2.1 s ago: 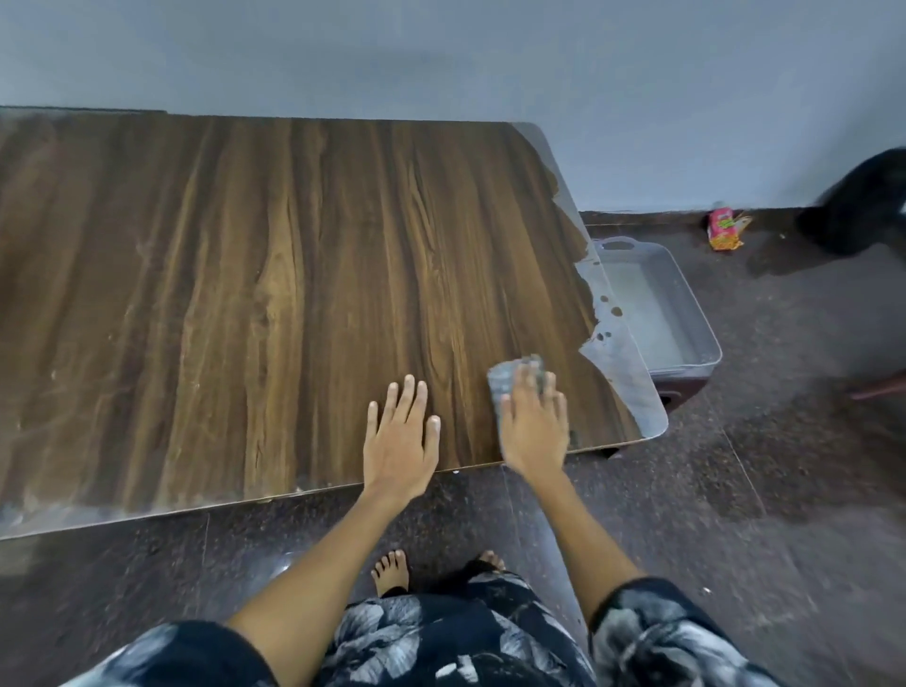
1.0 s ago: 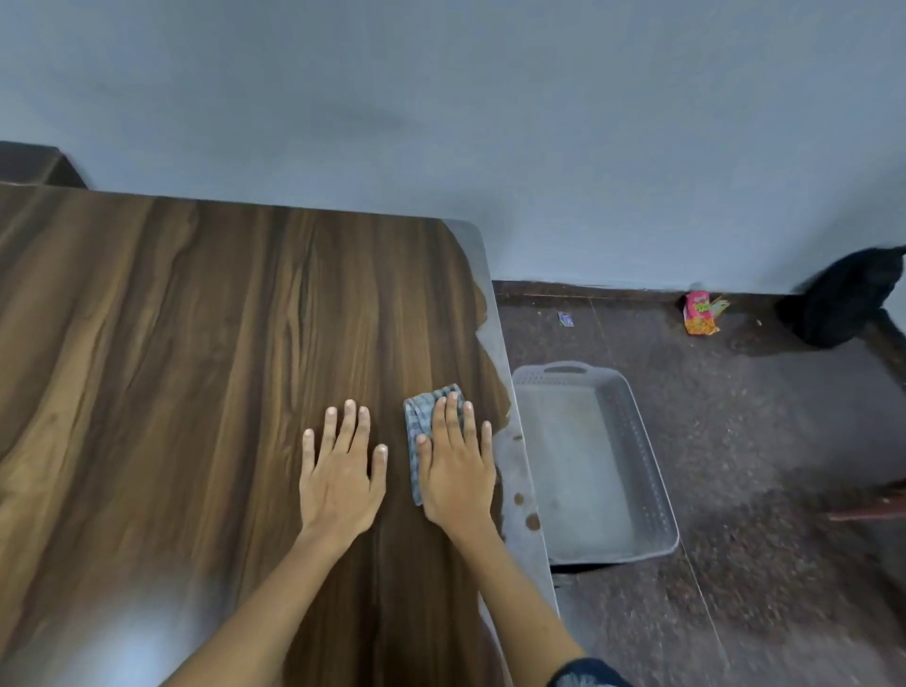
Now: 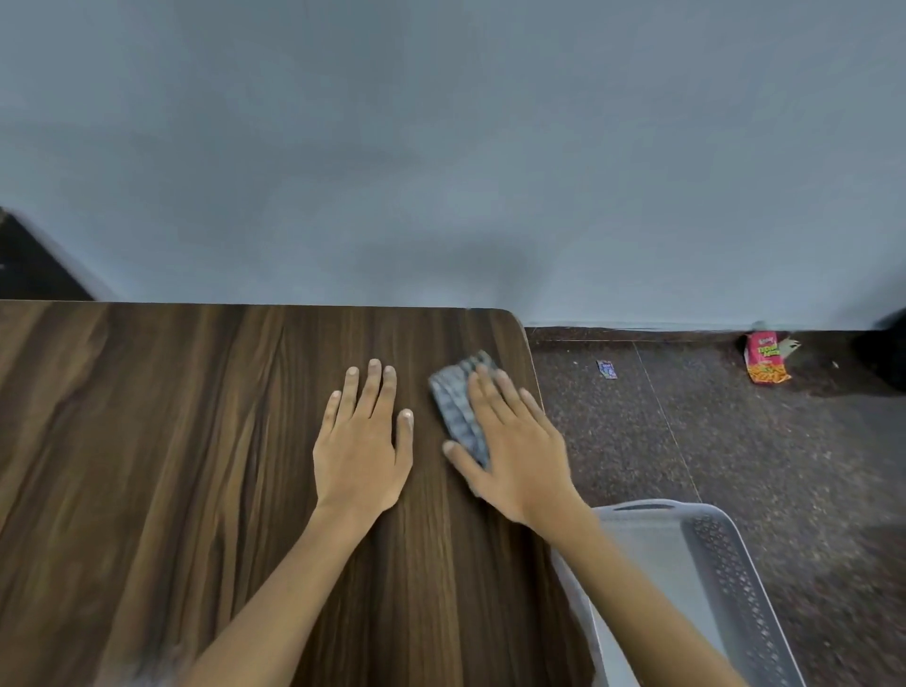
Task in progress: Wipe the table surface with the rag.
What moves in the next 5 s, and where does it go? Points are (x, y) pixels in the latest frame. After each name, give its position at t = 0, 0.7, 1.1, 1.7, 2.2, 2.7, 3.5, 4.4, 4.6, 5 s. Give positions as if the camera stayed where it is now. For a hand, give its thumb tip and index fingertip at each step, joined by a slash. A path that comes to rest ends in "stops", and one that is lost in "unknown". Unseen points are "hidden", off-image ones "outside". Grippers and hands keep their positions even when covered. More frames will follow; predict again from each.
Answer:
grey checkered rag: (471, 407) (502, 407) (521, 536) (547, 553) outside outside outside outside outside outside
left hand: (405, 407)/(382, 362) (396, 433)/(379, 388) (382, 495)/(366, 447) (366, 610)/(347, 547) outside/(321, 676) outside outside outside outside outside
right hand: (449, 434)/(476, 372) (491, 404)/(515, 365) (510, 546)/(535, 493) (520, 559)/(555, 512) outside/(560, 657) outside outside outside outside outside

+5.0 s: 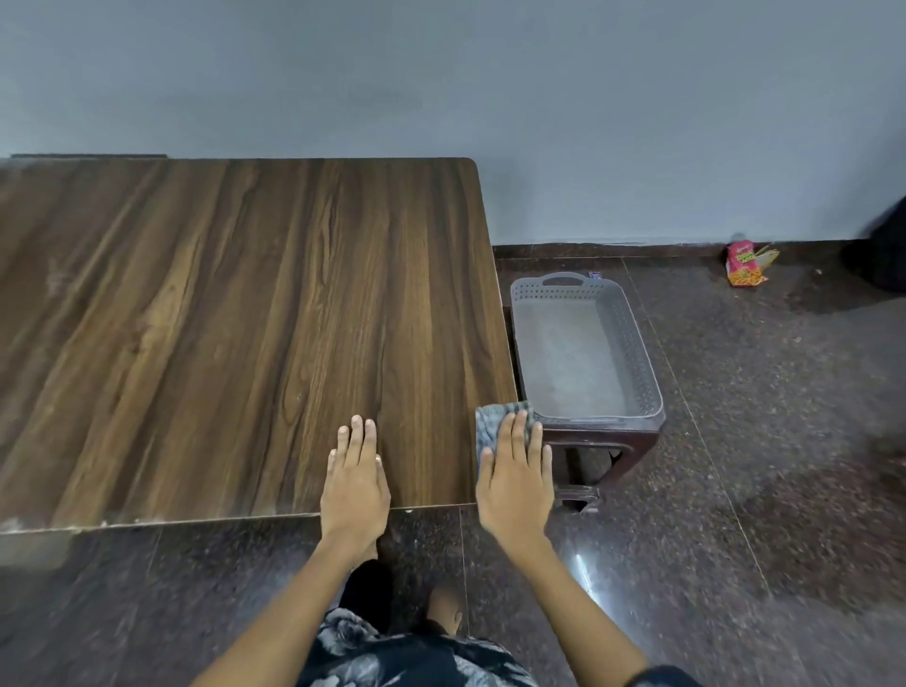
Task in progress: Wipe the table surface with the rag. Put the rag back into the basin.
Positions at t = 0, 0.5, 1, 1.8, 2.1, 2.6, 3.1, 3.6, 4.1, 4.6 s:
grey checkered rag: (505, 449) (440, 472) (230, 491) outside outside (58, 265) (33, 243) outside outside outside
left hand: (375, 454)/(364, 419) (337, 473)/(336, 430) (171, 502)/(164, 449) outside outside (31, 241)/(31, 252) (15, 222)/(37, 239) outside outside outside
right hand: (489, 449)/(510, 425) (406, 475)/(441, 443) (177, 496)/(236, 465) outside outside (65, 242)/(83, 226) (40, 246)/(47, 235) outside outside outside

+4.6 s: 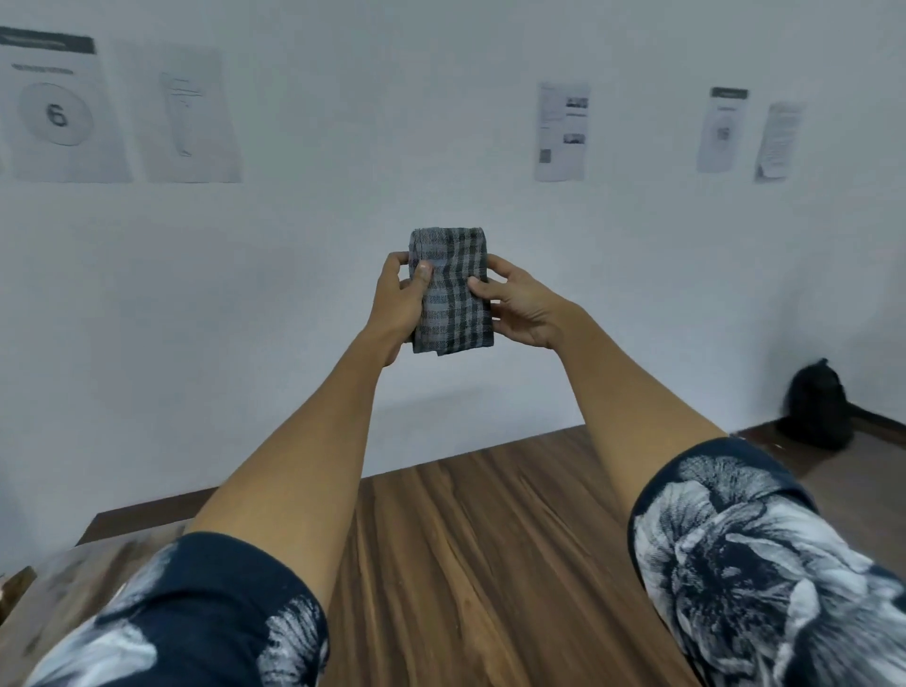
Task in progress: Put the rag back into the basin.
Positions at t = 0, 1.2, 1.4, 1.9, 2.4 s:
grey checkered rag: (452, 289) outside (869, 471) (786, 533) (755, 572)
left hand: (424, 260)/(424, 261) (885, 417)/(877, 418) (843, 445)/(833, 446) (758, 522)/(750, 522) (739, 565)/(726, 566)
right hand: (464, 284)/(458, 261) outside (888, 466)/(874, 452) (800, 521)/(790, 519) (767, 561)/(757, 557)

